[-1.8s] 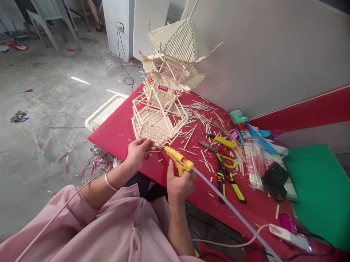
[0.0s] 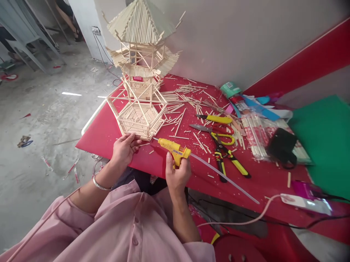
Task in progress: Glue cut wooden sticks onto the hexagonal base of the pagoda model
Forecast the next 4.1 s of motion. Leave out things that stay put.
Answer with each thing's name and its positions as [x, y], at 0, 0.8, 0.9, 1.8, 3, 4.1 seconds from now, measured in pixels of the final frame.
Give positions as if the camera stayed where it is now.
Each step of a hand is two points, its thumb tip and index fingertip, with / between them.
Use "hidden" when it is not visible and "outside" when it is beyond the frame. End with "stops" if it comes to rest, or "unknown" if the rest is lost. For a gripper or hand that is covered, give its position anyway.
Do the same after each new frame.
yellow hot glue gun: [174, 149] [176, 149] [176, 149] [176, 149] [166, 145] [166, 147]
right hand: [169, 154]/[174, 158] [173, 155]/[175, 158] [172, 155]/[175, 158] [171, 155]/[175, 158] [164, 151]/[171, 150] [165, 152]/[170, 151]

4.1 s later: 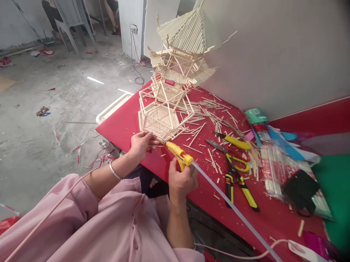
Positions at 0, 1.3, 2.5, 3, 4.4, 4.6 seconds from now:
yellow hot glue gun: [179, 154] [158, 135] [198, 161] [193, 160] stops
right hand: [177, 158]/[183, 158] [162, 142]/[164, 138] [194, 167]/[194, 170] [194, 167]/[195, 167] [158, 149]/[158, 139] [156, 147]/[157, 136]

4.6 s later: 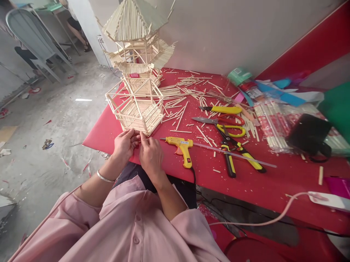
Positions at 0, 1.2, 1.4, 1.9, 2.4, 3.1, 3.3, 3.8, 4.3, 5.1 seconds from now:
left hand: [134, 129]/[135, 131] [134, 128]/[136, 132] [133, 129]/[136, 131] [134, 129]/[137, 131] [134, 129]/[136, 132] [135, 128]/[136, 132] [134, 128]/[136, 132] [135, 128]/[136, 132] [136, 130]/[136, 134] [120, 128]/[122, 128]
right hand: [142, 143]/[141, 132] [143, 143]/[141, 132] [143, 144]/[142, 132] [143, 143]/[142, 131] [143, 144]/[142, 131] [145, 143]/[145, 134] [144, 143]/[145, 133] [144, 143]/[144, 133] [144, 143]/[145, 132] [145, 141]/[148, 130]

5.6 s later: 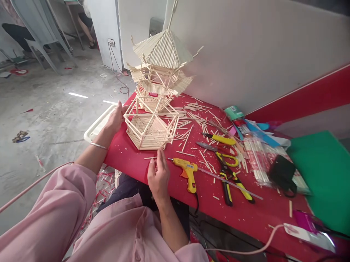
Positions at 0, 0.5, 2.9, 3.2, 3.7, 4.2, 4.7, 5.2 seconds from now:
left hand: [118, 100]/[131, 107] [140, 100]/[138, 108] unknown
right hand: [153, 160]/[159, 147] [155, 160]/[161, 147] [153, 160]/[162, 147] [159, 157]/[161, 151] [155, 159]/[156, 153] [145, 165]/[145, 154] [182, 155]/[178, 144] [162, 156]/[159, 147]

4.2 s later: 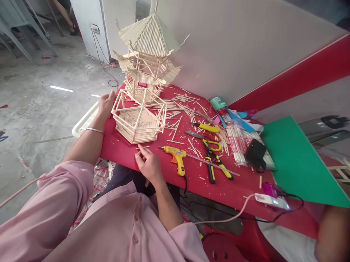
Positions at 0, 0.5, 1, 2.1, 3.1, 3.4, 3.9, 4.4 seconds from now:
left hand: [112, 91]/[115, 99] [129, 144]/[130, 137] [127, 135]/[125, 134] [143, 142]/[142, 142] stops
right hand: [138, 155]/[137, 145] [171, 142]/[168, 133] [154, 145]/[150, 136] [152, 151]/[148, 134] [151, 152]/[147, 135] stops

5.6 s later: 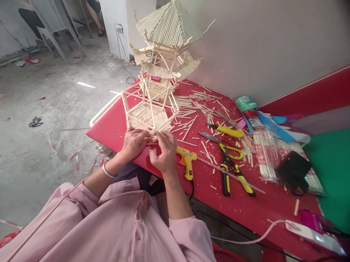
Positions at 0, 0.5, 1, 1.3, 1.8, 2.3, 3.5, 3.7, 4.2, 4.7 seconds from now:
cut wooden stick: [187, 143] [187, 143] [187, 143] [187, 143] [187, 143] [185, 142] [162, 149] [155, 143] [146, 138] [146, 138]
left hand: [149, 137]/[148, 139] [145, 139]/[146, 135] [129, 132]/[128, 127] [131, 135]/[130, 129] [128, 134]/[130, 133] [143, 146]/[145, 146] [157, 151]/[155, 156] [150, 144]/[149, 148] [143, 131]/[143, 136] [142, 130]/[142, 137]
right hand: [156, 149]/[154, 130] [156, 147]/[156, 130] [154, 142]/[156, 130] [168, 157]/[173, 147] [188, 169]/[192, 161] [192, 145]/[192, 143] [167, 151]/[166, 151] [160, 144]/[158, 148] [151, 133]/[148, 140] [150, 131]/[148, 138]

